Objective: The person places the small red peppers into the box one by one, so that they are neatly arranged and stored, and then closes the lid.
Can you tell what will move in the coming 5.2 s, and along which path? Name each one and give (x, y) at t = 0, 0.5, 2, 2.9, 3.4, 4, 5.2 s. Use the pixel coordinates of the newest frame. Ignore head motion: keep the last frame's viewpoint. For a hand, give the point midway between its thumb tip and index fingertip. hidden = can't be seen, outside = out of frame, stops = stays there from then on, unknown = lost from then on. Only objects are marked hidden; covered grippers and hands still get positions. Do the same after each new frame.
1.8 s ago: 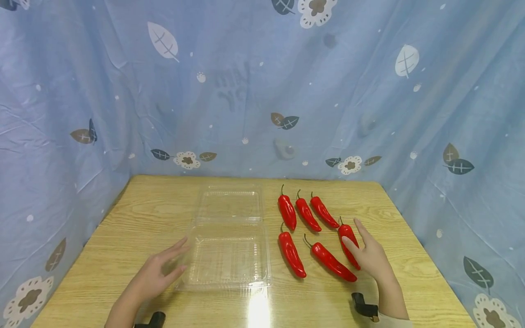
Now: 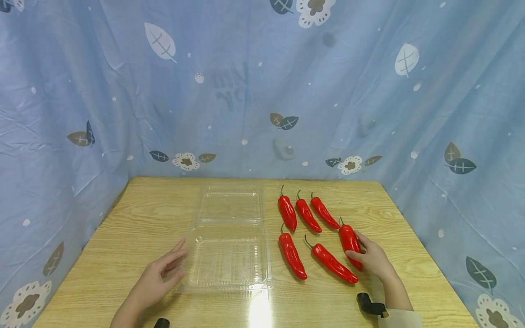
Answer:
red chili pepper: (350, 245) (352, 244) (357, 238) (331, 236) (316, 235) (298, 235) (260, 239)
right hand: (352, 243) (356, 243) (360, 233) (333, 234) (317, 232) (299, 233) (260, 237)

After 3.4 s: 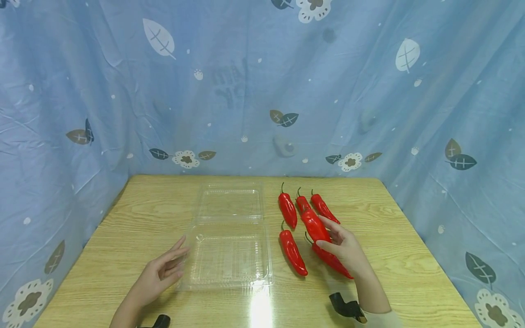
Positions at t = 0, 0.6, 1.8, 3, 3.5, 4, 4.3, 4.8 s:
red chili pepper: (317, 232) (300, 233) (262, 237) (233, 251) (227, 260) (225, 267) stops
right hand: (318, 229) (300, 230) (261, 235) (230, 251) (225, 262) (223, 269) stops

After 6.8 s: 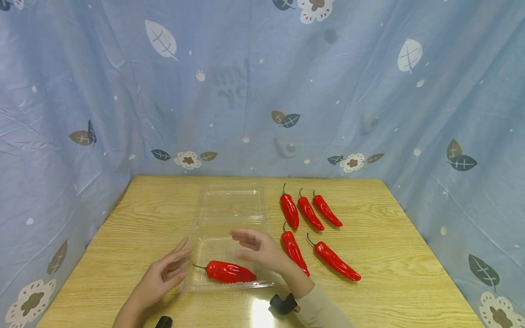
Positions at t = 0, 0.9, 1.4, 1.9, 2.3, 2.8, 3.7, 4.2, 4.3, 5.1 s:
right hand: (234, 244) (280, 241) (314, 245) (336, 249) (342, 253) (338, 259) stops

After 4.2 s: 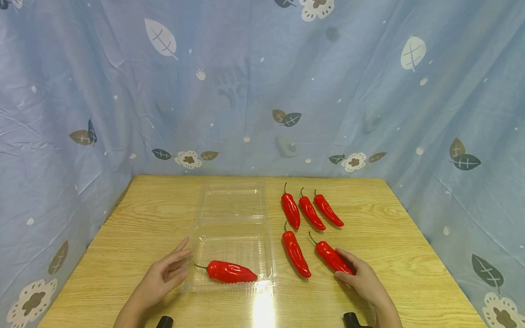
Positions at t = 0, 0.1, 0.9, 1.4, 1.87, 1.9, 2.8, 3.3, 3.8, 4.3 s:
red chili pepper: (335, 260) (335, 260) (335, 259) (335, 260) (336, 259) (336, 259) (336, 255) (330, 251) (320, 248) (305, 245)
right hand: (336, 261) (336, 262) (337, 260) (338, 260) (340, 259) (340, 258) (341, 253) (338, 252) (329, 250) (315, 248)

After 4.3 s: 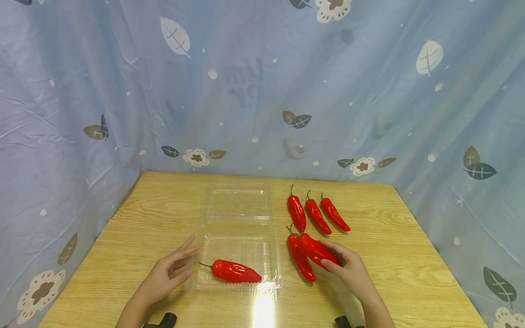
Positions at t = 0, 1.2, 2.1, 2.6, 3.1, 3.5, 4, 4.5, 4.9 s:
red chili pepper: (317, 251) (267, 241) (240, 242) (239, 246) (238, 250) (239, 250) stops
right hand: (321, 252) (270, 242) (242, 242) (240, 246) (239, 249) (239, 249) (239, 252) (238, 255) (237, 256)

